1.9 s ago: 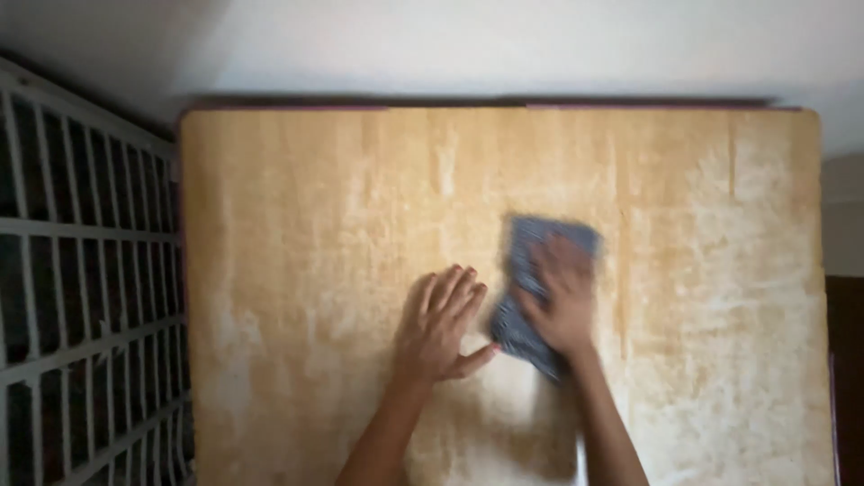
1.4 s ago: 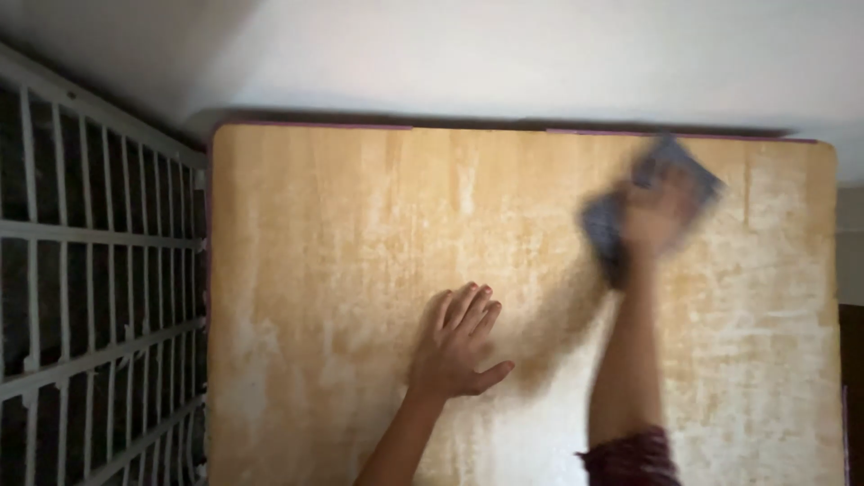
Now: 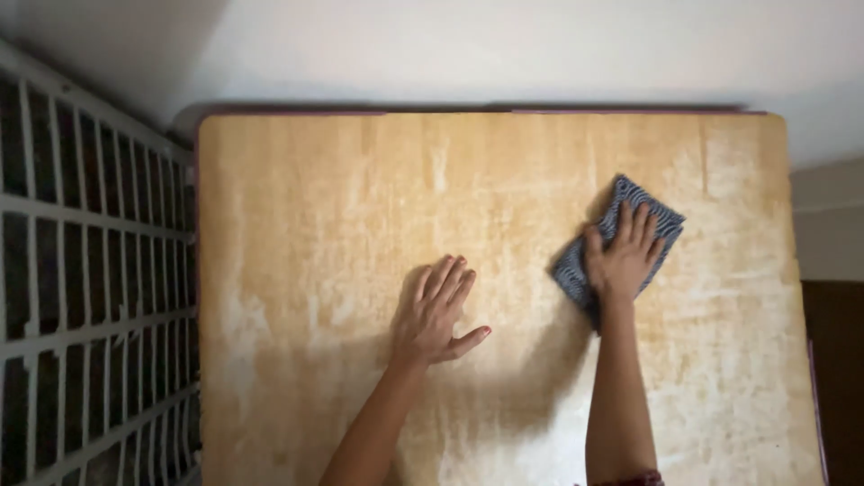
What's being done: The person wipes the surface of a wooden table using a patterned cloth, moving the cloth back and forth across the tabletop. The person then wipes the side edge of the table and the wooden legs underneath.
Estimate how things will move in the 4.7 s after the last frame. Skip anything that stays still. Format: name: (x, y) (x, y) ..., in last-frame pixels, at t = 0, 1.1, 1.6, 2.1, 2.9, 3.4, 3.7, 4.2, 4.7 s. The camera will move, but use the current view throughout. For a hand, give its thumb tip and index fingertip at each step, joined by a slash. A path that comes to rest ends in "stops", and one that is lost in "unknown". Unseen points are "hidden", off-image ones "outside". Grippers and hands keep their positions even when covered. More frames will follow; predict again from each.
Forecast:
blue patterned cloth: (620, 251) (655, 227) (452, 198) (647, 249) (644, 292) (548, 371) (676, 324) (381, 141) (308, 212)
left hand: (486, 330)/(465, 272) (485, 322)/(465, 265) (490, 327)/(467, 272) (490, 334)/(469, 276) (488, 332)/(468, 269) (445, 327)/(424, 275) (336, 336)/(305, 301) (335, 326)/(288, 284) (328, 325)/(281, 281)
right hand: (589, 229)/(628, 204) (641, 192)/(680, 189) (423, 206)/(430, 161) (634, 218)/(672, 204) (622, 263)/(671, 248) (522, 356)/(548, 323) (665, 281)/(716, 287) (341, 121)/(381, 79) (278, 229)/(267, 180)

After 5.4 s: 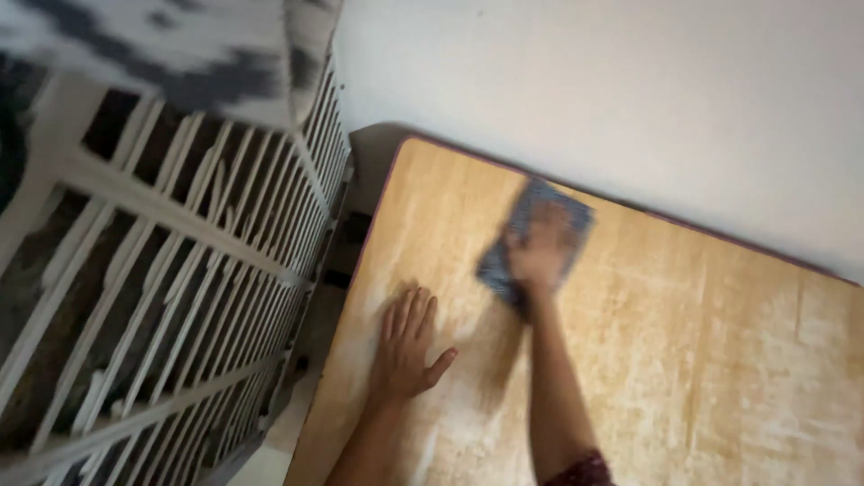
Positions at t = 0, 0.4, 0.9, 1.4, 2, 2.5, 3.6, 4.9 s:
blue patterned cloth: (536, 247) (421, 396) (355, 394) (395, 215) (554, 478) (544, 458) outside outside
left hand: (454, 350)/(430, 298) (416, 366)/(403, 315) (319, 369)/(299, 332) (353, 378)/(312, 338) (374, 415)/(351, 368) outside/(333, 468) outside outside
right hand: (508, 232)/(539, 206) (394, 397)/(403, 353) (327, 392)/(336, 345) (365, 219)/(379, 179) (538, 457)/(563, 429) (528, 427)/(571, 420) outside outside

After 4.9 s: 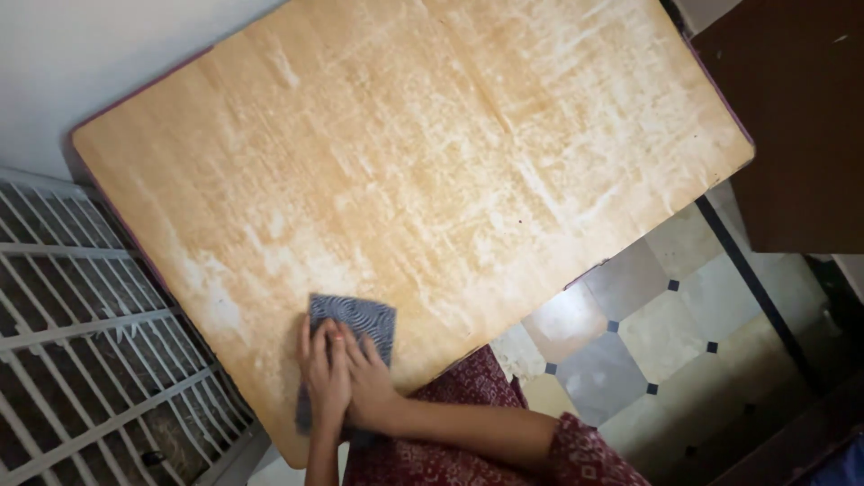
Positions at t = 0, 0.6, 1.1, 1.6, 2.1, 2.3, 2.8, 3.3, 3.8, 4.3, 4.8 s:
blue patterned cloth: (347, 362) (522, 267) (411, 350) (510, 256) (497, 278) (562, 204) (444, 283) (493, 180) (540, 195) (353, 188) (503, 98)
left hand: (335, 338)/(319, 320) (409, 312)/(398, 296) (416, 311)/(399, 289) (431, 296)/(421, 277) (443, 295)/(429, 274) (441, 293)/(425, 266) (407, 287)/(391, 263) (406, 266)/(393, 239) (336, 222)/(316, 200) (319, 199)/(290, 173) (325, 189)/(286, 164)
right hand: (324, 400)/(315, 341) (490, 268)/(532, 217) (396, 364)/(399, 305) (477, 257)/(528, 214) (465, 274)/(514, 228) (532, 199)/(581, 171) (435, 303)/(419, 258) (458, 168)/(473, 138) (516, 175)/(542, 141) (332, 200)/(327, 148) (463, 83)/(496, 39)

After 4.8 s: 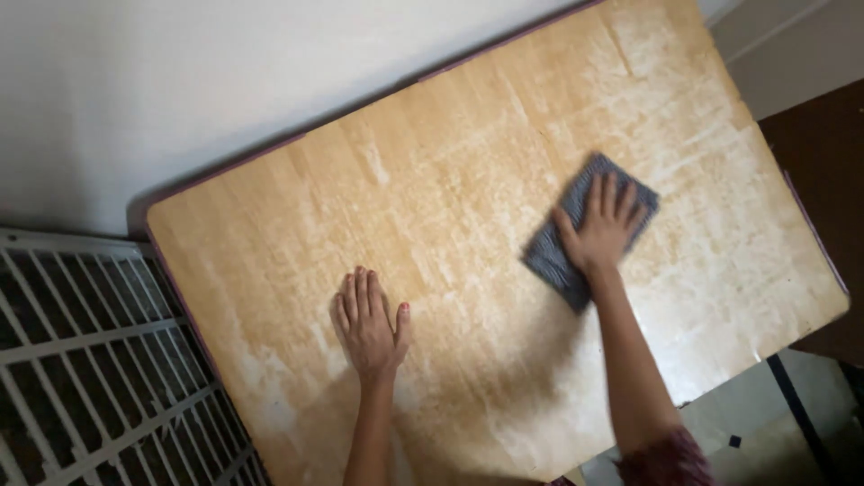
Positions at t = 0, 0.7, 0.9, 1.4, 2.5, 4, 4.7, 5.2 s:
blue patterned cloth: (591, 232) (544, 225) (450, 274) (457, 238) (528, 131) (559, 142) (604, 80) (700, 129)
left hand: (404, 302)/(370, 271) (408, 298)/(370, 267) (409, 298)/(371, 266) (416, 295)/(375, 261) (533, 230)/(507, 205) (563, 217)/(526, 180) stops
right hand: (553, 210)/(594, 175) (502, 211)/(530, 168) (426, 288)/(420, 242) (433, 246)/(426, 205) (491, 127)/(503, 79) (542, 157)/(523, 122) (571, 79)/(584, 33) (667, 111)/(704, 75)

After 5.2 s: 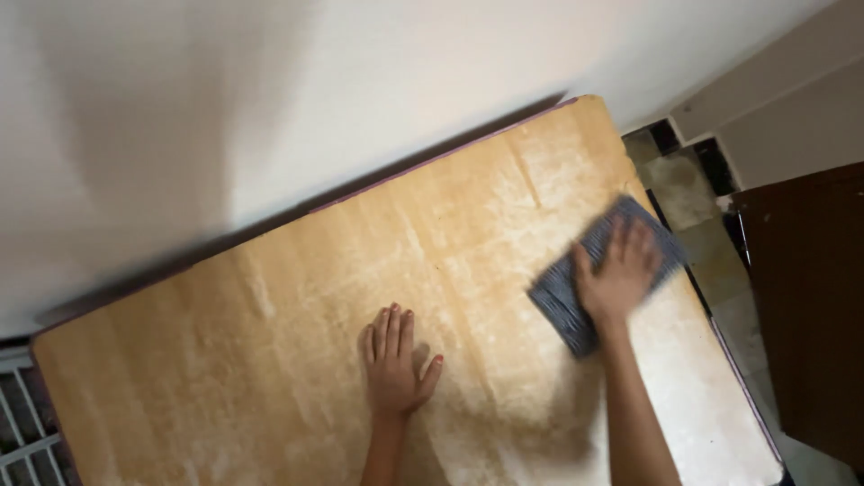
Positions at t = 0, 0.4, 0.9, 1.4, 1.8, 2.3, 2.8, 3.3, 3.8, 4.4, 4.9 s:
blue patterned cloth: (606, 275) (431, 283) (659, 371) (510, 376) (664, 453) (657, 377) (491, 206) (568, 275) (392, 229) (76, 450) (320, 387)
left hand: (439, 354)/(408, 313) (445, 355)/(416, 318) (453, 359)/(423, 317) (454, 371)/(438, 325) (476, 405)/(467, 362) (464, 355)/(447, 321) (451, 358)/(429, 321) (440, 352)/(421, 315) (252, 439)/(246, 412) outside (311, 474)/(305, 438)
right hand: (573, 250)/(615, 218) (402, 287)/(406, 243) (632, 333)/(679, 316) (481, 368)/(501, 327) (664, 417)/(703, 422) (650, 338)/(695, 340) (462, 186)/(497, 152) (542, 252)/(584, 220) (350, 211)/(395, 164) outside/(3, 443) (286, 389)/(286, 340)

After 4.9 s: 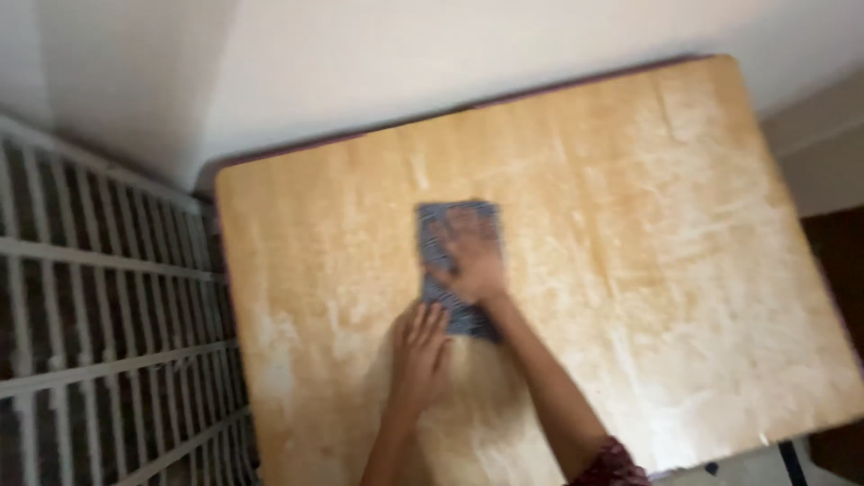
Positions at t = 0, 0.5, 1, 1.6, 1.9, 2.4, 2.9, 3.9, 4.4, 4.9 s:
blue patterned cloth: (460, 269) (562, 304) (331, 484) (679, 383) (544, 417) (426, 462) (591, 446) (538, 430) (660, 380) (606, 359)
left hand: (448, 342)/(444, 312) (495, 370)/(487, 338) outside/(305, 473) (526, 444)/(521, 409) (473, 451)/(466, 414) outside/(365, 454) (492, 470)/(499, 433) (510, 461)/(497, 416) (519, 448)/(512, 415) (502, 428)/(495, 396)
right hand: (430, 268)/(436, 225) (536, 288)/(564, 253) outside/(283, 456) (661, 348)/(708, 342) (532, 390)/(588, 379) (376, 465)/(401, 406) (549, 420)/(589, 386) (575, 420)/(596, 405) (650, 411)/(661, 406) (585, 321)/(640, 317)

